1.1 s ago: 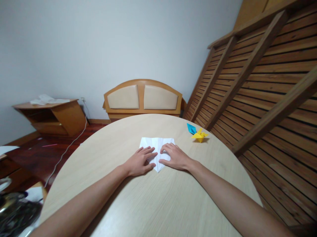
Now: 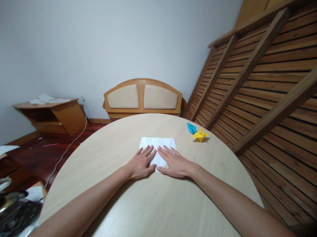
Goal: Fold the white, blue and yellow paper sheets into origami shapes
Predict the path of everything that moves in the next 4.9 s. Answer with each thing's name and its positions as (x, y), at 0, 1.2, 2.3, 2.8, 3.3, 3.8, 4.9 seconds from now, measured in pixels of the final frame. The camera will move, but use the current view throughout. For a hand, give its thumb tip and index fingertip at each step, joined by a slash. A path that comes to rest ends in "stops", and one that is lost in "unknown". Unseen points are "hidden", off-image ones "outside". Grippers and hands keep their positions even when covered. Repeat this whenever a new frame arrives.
white paper sheet: (158, 150) (159, 146) (163, 159) (165, 180) (166, 181) (166, 184) (173, 189)
left hand: (156, 167)/(157, 150) (150, 155)/(149, 138) (148, 141)/(147, 144) (151, 150)/(150, 147) (152, 151)/(152, 153) (153, 151)/(151, 150) (156, 161)/(154, 164)
right hand: (157, 169)/(156, 150) (171, 150)/(172, 142) (171, 139)/(175, 131) (166, 151)/(167, 140) (167, 153)/(166, 151) (168, 156)/(163, 160) (168, 162)/(165, 157)

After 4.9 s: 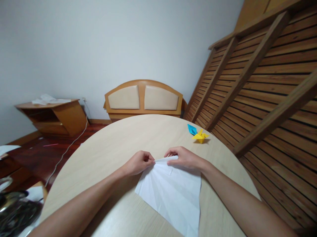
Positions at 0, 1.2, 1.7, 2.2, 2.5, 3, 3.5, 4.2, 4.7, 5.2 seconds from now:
white paper sheet: (173, 191) (171, 189) (170, 187) (173, 190) (175, 195) (168, 183) (166, 175) (162, 171) (164, 165) (165, 150)
left hand: (156, 163)/(154, 165) (153, 161)/(154, 159) (156, 157)/(155, 160) (159, 161)/(156, 165) (161, 165)/(158, 169) (154, 163)/(151, 166) (150, 164)/(147, 168) (145, 166)/(144, 162) (147, 165)/(155, 168) (149, 163)/(153, 163)
right hand: (169, 164)/(165, 159) (164, 169)/(165, 167) (165, 165)/(159, 156) (163, 165)/(164, 165) (162, 166)/(163, 168) (174, 156)/(177, 159) (170, 150)/(167, 149) (162, 162)/(158, 155) (163, 157)/(158, 155) (161, 176)/(156, 159)

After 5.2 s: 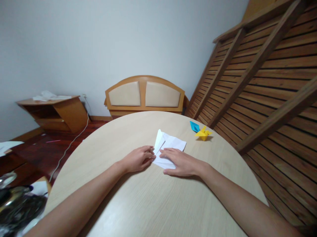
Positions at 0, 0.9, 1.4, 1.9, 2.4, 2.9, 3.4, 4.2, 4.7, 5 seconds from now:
left hand: (153, 160)/(157, 160) (154, 160)/(156, 160) (154, 167)/(158, 162) (155, 169)/(160, 164) (156, 170)/(162, 165) (157, 170)/(164, 166) (156, 177)/(161, 179) (160, 172)/(163, 171) (159, 172)/(163, 171) (158, 172)/(164, 168)
right hand: (165, 173)/(159, 156) (175, 170)/(168, 172) (172, 159)/(170, 160) (166, 156)/(163, 148) (166, 158)/(166, 155) (165, 161)/(163, 156) (166, 160)/(164, 156) (173, 169)/(165, 157) (177, 161)/(167, 158) (177, 161)/(165, 156)

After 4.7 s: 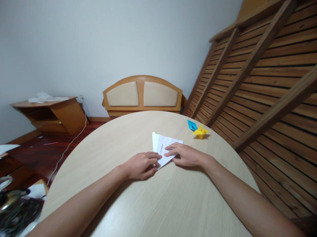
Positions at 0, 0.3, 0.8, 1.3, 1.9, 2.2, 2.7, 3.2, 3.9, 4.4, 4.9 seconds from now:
left hand: (156, 170)/(159, 169) (155, 170)/(161, 166) (156, 171)/(164, 159) (155, 174)/(164, 162) (156, 174)/(164, 162) (156, 173)/(164, 160) (155, 174)/(157, 171) (154, 172)/(157, 171) (154, 166)/(162, 162) stops
right hand: (174, 159)/(163, 157) (174, 159)/(162, 155) (174, 157)/(165, 157) (169, 155)/(167, 156) (164, 150)/(161, 148) (164, 152)/(161, 147) (164, 157)/(164, 152) (164, 161)/(161, 147) (173, 165)/(167, 160) (175, 162)/(164, 157) (169, 157)/(163, 159)

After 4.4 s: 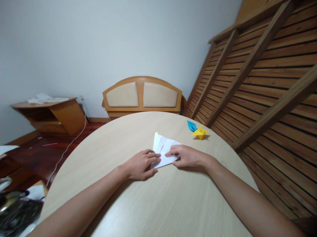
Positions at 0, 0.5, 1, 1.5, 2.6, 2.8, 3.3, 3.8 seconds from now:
white paper sheet: (164, 150) (165, 147) (165, 147) (166, 145) (169, 153) (172, 159) (167, 177) (163, 180)
left hand: (156, 172)/(162, 162) (156, 168)/(162, 161) (157, 167)/(163, 159) (153, 157)/(157, 157) (153, 162)/(158, 164) (156, 165)/(160, 163) (155, 165)/(160, 157) (148, 162)/(161, 159)
right hand: (175, 163)/(165, 158) (169, 158)/(163, 159) (168, 157)/(168, 161) (165, 155)/(163, 155) (166, 160)/(163, 159) (165, 166)/(161, 157) (167, 164)/(163, 165) (165, 164)/(161, 158)

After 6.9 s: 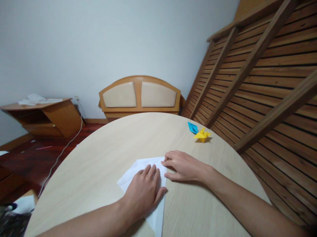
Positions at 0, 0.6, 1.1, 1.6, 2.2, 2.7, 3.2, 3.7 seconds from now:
white paper sheet: (147, 184) (142, 178) (142, 178) (142, 175) stops
left hand: (166, 188)/(160, 174) (163, 188)/(160, 173) (162, 187)/(161, 171) (161, 188)/(164, 173) (157, 190)/(164, 175) stops
right hand: (165, 176)/(166, 169) (164, 171)/(167, 170) (163, 166)/(165, 166) (167, 170)/(169, 172) (163, 164)/(162, 165) (162, 163)/(158, 160) (157, 164)/(157, 164) (154, 164)/(155, 165)

